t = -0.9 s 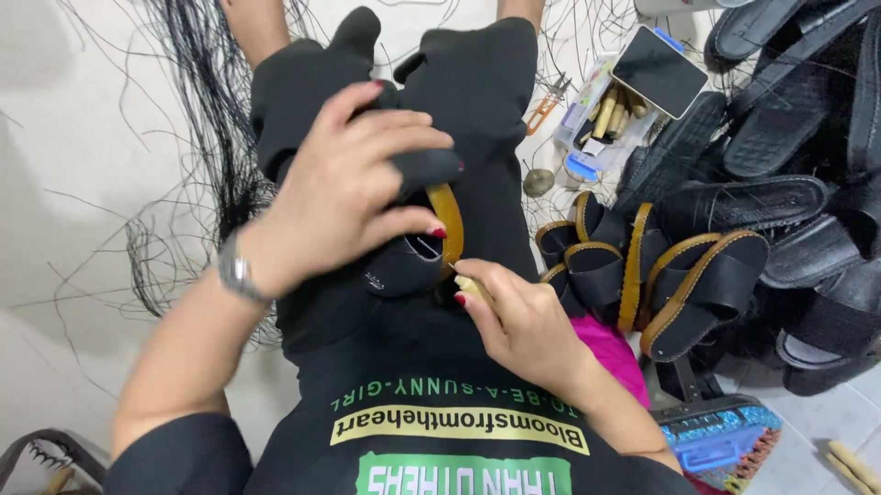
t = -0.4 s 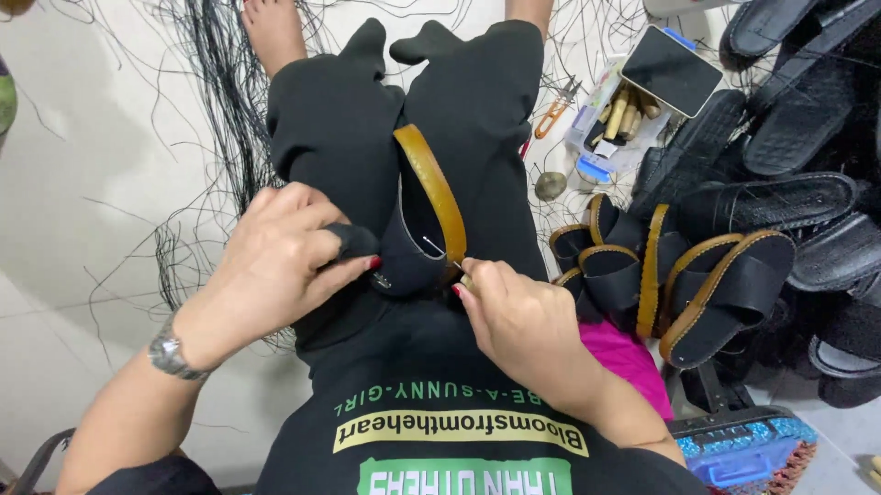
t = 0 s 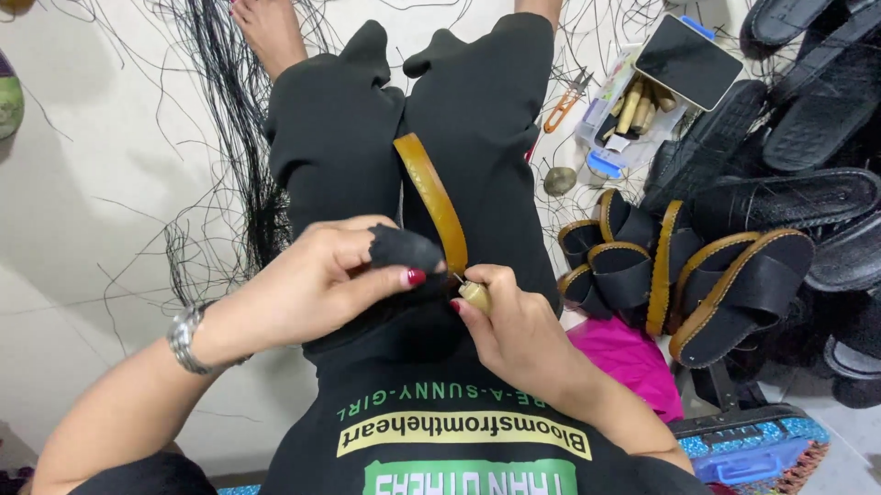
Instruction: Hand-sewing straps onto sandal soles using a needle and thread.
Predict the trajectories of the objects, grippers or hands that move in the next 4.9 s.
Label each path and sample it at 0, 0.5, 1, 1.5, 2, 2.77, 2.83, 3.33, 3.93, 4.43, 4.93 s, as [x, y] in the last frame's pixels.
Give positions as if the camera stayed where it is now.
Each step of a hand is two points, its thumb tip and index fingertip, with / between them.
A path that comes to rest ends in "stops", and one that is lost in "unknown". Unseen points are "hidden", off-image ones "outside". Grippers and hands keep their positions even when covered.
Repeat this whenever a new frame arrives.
wooden-handled sewing awl: [472, 293] [472, 298] [478, 302] [542, 328] [505, 300] [578, 286] [575, 292] [522, 289] [618, 284] [520, 278] [511, 277]
black sandal with tan sole edge: [431, 213] [430, 231] [436, 240] [425, 256] [429, 240] [430, 247] [429, 249] [420, 258] stops
black sewing thread strand: hidden [428, 252] [443, 272] [477, 321] [460, 272] [498, 280] [498, 282] [472, 261] [473, 264] [461, 270] [471, 270]
left hand: [405, 279]/[427, 274] [404, 249]/[361, 258] [407, 272]/[382, 268] [402, 261]/[406, 254] [449, 230]/[420, 171] [426, 240]/[412, 216] [420, 242]/[413, 238] [395, 242]/[389, 244] [325, 240]/[330, 188] [373, 270]/[396, 294] [338, 200]/[331, 236]
right hand: [463, 305]/[477, 274] [461, 308]/[473, 278] [469, 309]/[483, 271] [502, 337]/[508, 319] [460, 294]/[464, 279] [532, 296]/[539, 295] [547, 295]/[551, 296] [502, 272]/[495, 253] [573, 259]/[589, 284] [471, 262]/[476, 273] [480, 288]/[485, 239]

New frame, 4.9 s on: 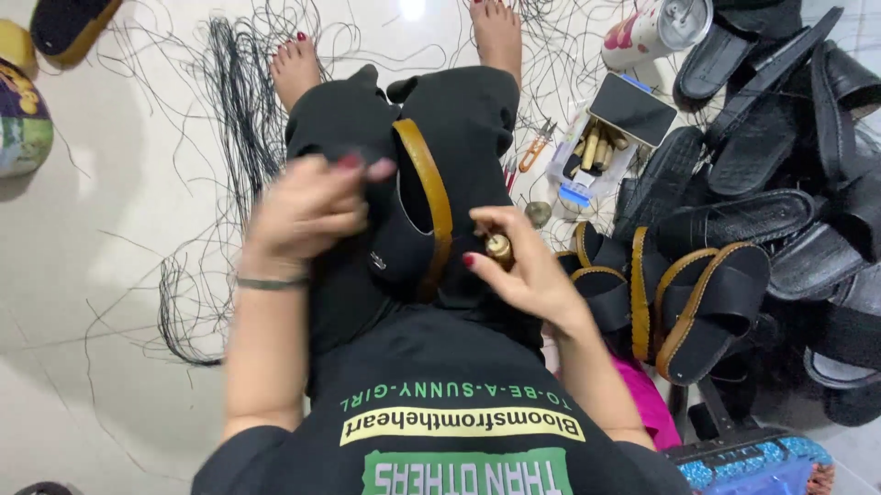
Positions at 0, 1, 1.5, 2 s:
wooden-handled sewing awl: [497, 246] [502, 260] [465, 260] [448, 268]
black sandal with tan sole edge: [417, 213] [436, 219] [425, 226] [419, 200]
left hand: [347, 169]/[340, 197] [454, 173]/[438, 138] [421, 185]/[412, 134] [389, 268]/[395, 265]
right hand: [470, 258]/[473, 212] [506, 278]/[482, 216] [462, 273]/[472, 229] [436, 270]/[446, 250]

